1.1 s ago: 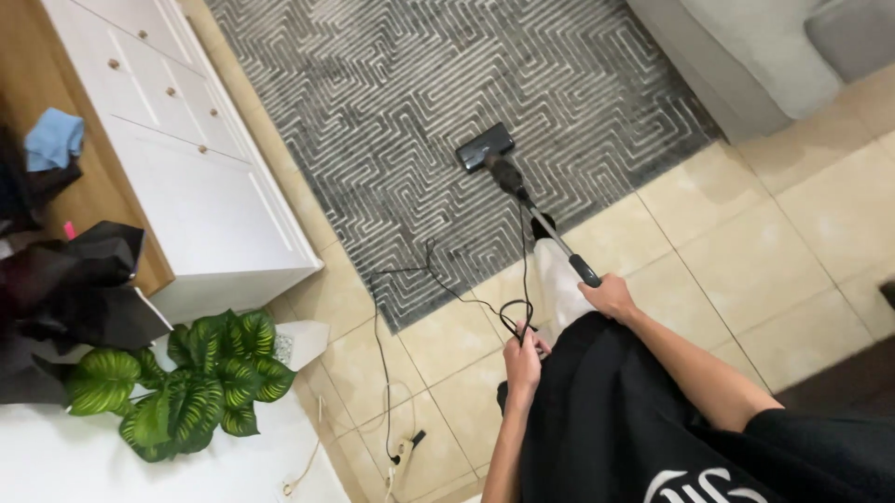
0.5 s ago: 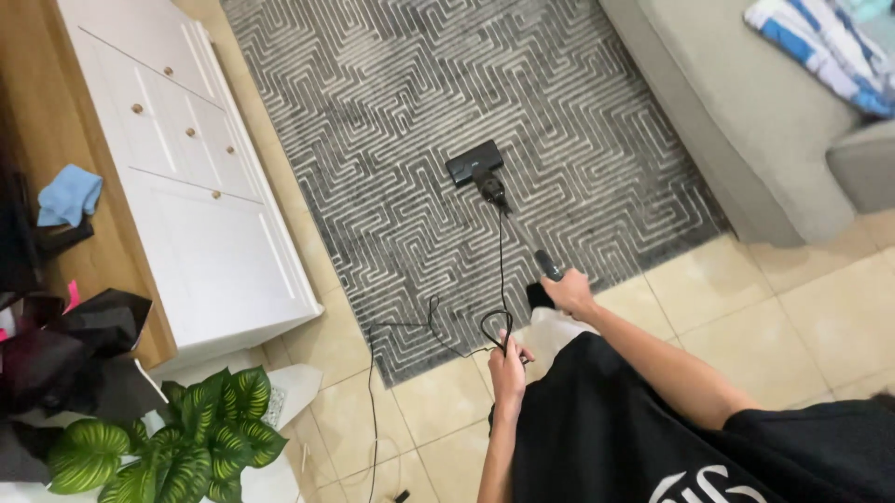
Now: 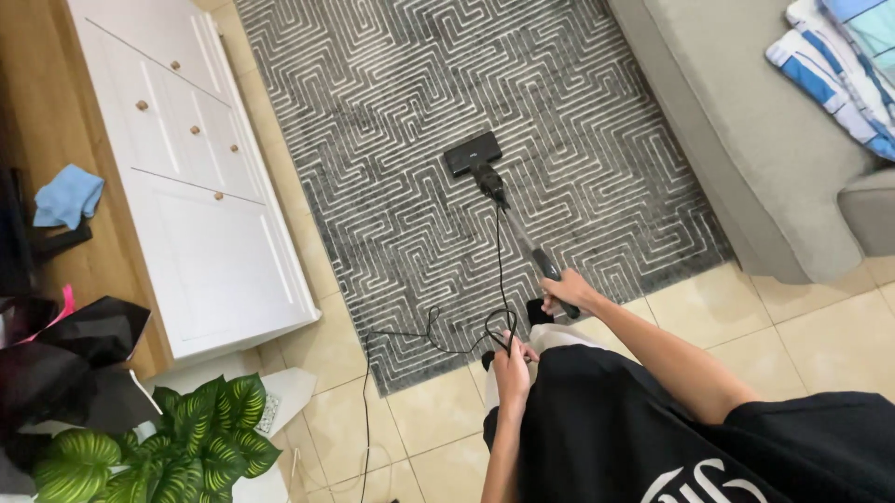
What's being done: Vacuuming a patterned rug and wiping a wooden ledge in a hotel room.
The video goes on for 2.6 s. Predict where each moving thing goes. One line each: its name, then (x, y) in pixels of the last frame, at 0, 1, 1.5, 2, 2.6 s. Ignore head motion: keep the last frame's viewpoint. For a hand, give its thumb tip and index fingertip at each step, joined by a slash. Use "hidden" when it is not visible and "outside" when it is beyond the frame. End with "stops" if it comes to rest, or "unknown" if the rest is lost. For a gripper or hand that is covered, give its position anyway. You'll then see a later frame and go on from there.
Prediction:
black stick vacuum cleaner: (492, 187) (504, 253) (480, 155) (453, 81) (461, 122)
black power cord: (502, 327) (487, 386) (472, 311) (446, 237) (445, 250)
left hand: (507, 330)/(521, 355) (491, 395)/(499, 422) (478, 313)/(488, 340) (450, 229)/(466, 249) (452, 249)/(462, 269)
right hand: (540, 281)/(547, 296) (559, 369)/(572, 376) (524, 257)/(537, 273) (493, 156)/(507, 173) (522, 220)/(539, 235)

